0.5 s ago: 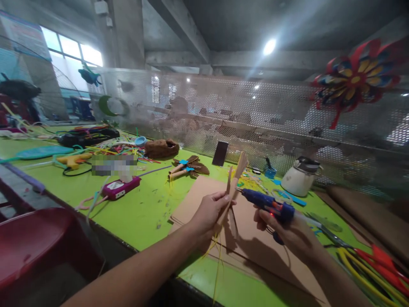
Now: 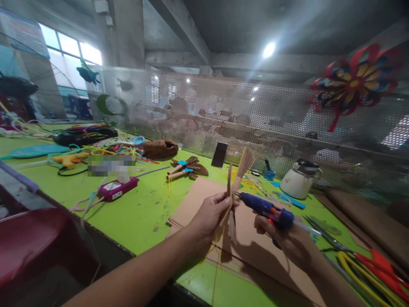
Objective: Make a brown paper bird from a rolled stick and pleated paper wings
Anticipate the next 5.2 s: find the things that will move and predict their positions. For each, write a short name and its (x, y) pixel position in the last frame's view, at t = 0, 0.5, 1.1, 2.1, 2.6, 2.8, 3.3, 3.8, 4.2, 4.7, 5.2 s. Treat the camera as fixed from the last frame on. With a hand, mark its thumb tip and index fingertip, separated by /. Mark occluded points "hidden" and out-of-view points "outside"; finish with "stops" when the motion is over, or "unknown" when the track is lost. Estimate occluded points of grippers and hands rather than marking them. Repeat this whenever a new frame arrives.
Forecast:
rolled brown paper bird body with tail and yellow string: (233, 194) (234, 192) (235, 191) (234, 190) (231, 190) (232, 190) (230, 190) (237, 195) (242, 196) stops
blue hot glue gun: (267, 211) (268, 212) (269, 210) (268, 209) (278, 203) (281, 200) (260, 200) (258, 199) stops
pleated brown paper wing: (233, 226) (233, 224) (232, 224) (232, 225) (231, 224) (231, 224) (230, 221) (231, 228) (251, 207) (249, 218) (261, 213)
left hand: (235, 199)/(239, 201) (235, 200)/(239, 200) (236, 200)/(240, 201) (236, 199)/(239, 199) (234, 198)/(236, 197) (233, 197)/(236, 196) (232, 197)/(235, 195) (241, 206)/(243, 195) (237, 208)/(243, 196) (236, 208)/(242, 194) (241, 209)/(244, 197)
right hand: (258, 218)/(257, 222) (257, 218)/(258, 222) (258, 215)/(265, 228) (259, 215)/(267, 232) unknown

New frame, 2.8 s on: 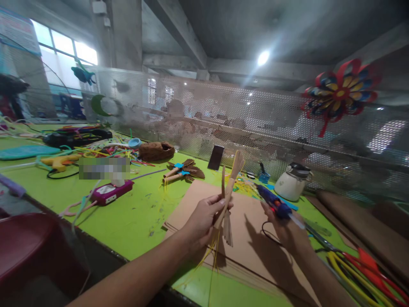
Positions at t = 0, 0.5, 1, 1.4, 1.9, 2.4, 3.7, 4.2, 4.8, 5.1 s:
rolled brown paper bird body with tail and yellow string: (228, 193) (226, 193) (233, 198) (238, 199) (239, 196) (240, 198) (242, 200) stops
blue hot glue gun: (275, 203) (255, 203) (253, 201) stops
pleated brown paper wing: (228, 227) (226, 224) (227, 232) (247, 210) (245, 220) (256, 215) (264, 213) (264, 211) (262, 210) (260, 209)
left hand: (229, 201)/(232, 199) (229, 200)/(231, 198) (236, 209)/(239, 198) (233, 211)/(239, 199) (232, 211)/(238, 197) (237, 212)/(240, 200) (238, 211)/(240, 204) stops
right hand: (264, 205)/(266, 211) (258, 210)/(259, 208) (241, 202)/(237, 193) (245, 215)/(240, 211) (240, 224)/(234, 214) (248, 215)/(246, 214) (250, 217)/(250, 213) (250, 218)/(250, 213) (247, 216)/(248, 211) (246, 214)/(247, 211)

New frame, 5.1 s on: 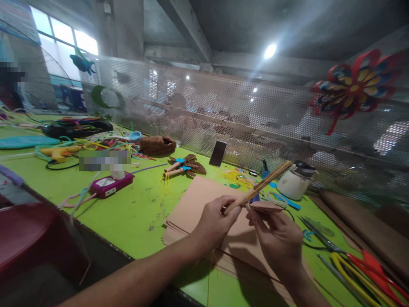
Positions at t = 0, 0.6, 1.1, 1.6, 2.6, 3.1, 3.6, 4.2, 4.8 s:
rolled brown paper bird body with tail and yellow string: (245, 199) (240, 199) (240, 199) (245, 204) (250, 206) (249, 207) (247, 206) (244, 203) (243, 204)
pleated brown paper wing: (265, 207) (223, 239) (227, 238) (230, 242) (229, 245) (229, 245) (227, 245) stops
left hand: (239, 210)/(242, 203) (240, 206)/(241, 208) (239, 207)/(243, 206) (242, 210)/(247, 210) (246, 213)/(249, 214) (246, 211)/(248, 214) (246, 211)/(247, 216) (240, 208)/(242, 214) (239, 207)/(243, 211)
right hand: (251, 212)/(251, 209) (252, 208)/(252, 203) (250, 208)/(247, 214) (246, 210)/(246, 221) (252, 206)/(251, 198) (254, 203)/(252, 212) (250, 204)/(249, 212) (260, 201)/(258, 202) (251, 206)/(250, 203)

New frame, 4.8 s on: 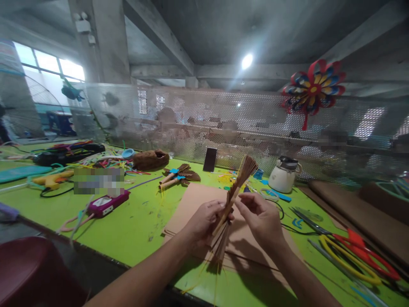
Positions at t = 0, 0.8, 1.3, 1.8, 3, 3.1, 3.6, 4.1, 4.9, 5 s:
left hand: (228, 205)/(233, 209) (236, 208)/(241, 213) (235, 208)/(242, 212) (234, 210)/(237, 218) (238, 213)/(239, 215) (238, 213)/(239, 216) (235, 210)/(237, 217) (235, 211)/(237, 218) (229, 209)/(232, 213) (228, 207)/(230, 213)
right hand: (237, 203)/(237, 200) (237, 205)/(236, 211) (235, 205)/(236, 209) (235, 205)/(235, 208) (235, 200)/(239, 207) (235, 200)/(239, 207) (235, 200)/(239, 207) (234, 200)/(238, 207) (237, 199)/(238, 203) (237, 200)/(237, 207)

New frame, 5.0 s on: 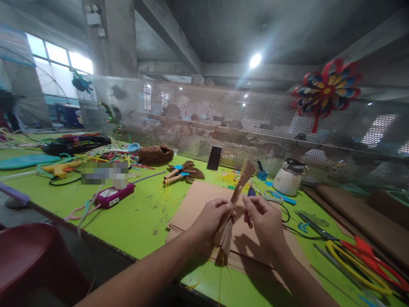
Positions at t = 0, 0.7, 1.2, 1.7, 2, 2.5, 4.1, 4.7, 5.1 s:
rolled brown paper bird body with tail and yellow string: (233, 201) (231, 204) (230, 192) (233, 189) (233, 189) (226, 191) (221, 192) (213, 197) (207, 201)
pleated brown paper wing: (224, 238) (225, 238) (222, 232) (219, 235) (221, 236) (229, 223) (251, 230) (254, 235) (252, 230)
left hand: (234, 205)/(236, 211) (231, 201)/(235, 209) (225, 196)/(233, 200) (223, 197)/(234, 200) (224, 199)/(233, 202) (220, 197)/(228, 199) (227, 200)/(219, 204) unknown
right hand: (245, 198)/(244, 206) (239, 202)/(238, 213) (238, 199)/(233, 212) (237, 203)/(230, 214) (237, 204)/(231, 215) (245, 201)/(245, 213) (241, 203)/(238, 204) (239, 206)/(236, 209) (241, 203)/(236, 209)

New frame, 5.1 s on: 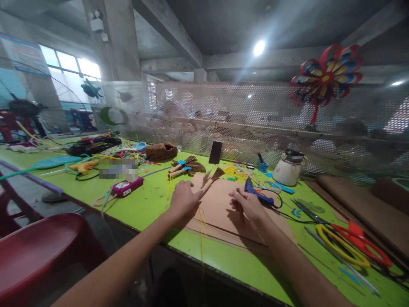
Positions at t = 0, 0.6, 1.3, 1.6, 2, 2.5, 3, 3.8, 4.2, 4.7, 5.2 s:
rolled brown paper bird body with tail and yellow string: (203, 189) (204, 180) stops
pleated brown paper wing: (242, 213) (249, 198) (238, 189) (235, 191) (232, 191) (231, 195) (230, 195) (229, 194) (229, 198) (231, 193) (237, 185)
left hand: (201, 189)/(195, 188) (251, 201)/(251, 201) (240, 188)/(233, 194) (239, 187)/(236, 191) (232, 181)/(231, 187) (234, 182)/(234, 188) (231, 182)/(231, 188) (229, 179)/(227, 185) (231, 180)/(228, 185) (231, 178)/(228, 184) (234, 182)/(237, 187)
right hand: (232, 190)/(229, 196) (247, 179)/(241, 184) (241, 185)/(241, 192) (238, 188)/(239, 193) (236, 191)/(236, 193) (235, 193)/(235, 195) (231, 201)/(231, 203) (232, 200)/(233, 204) (232, 202)/(235, 207) (234, 198)/(233, 200) (238, 193)/(237, 194)

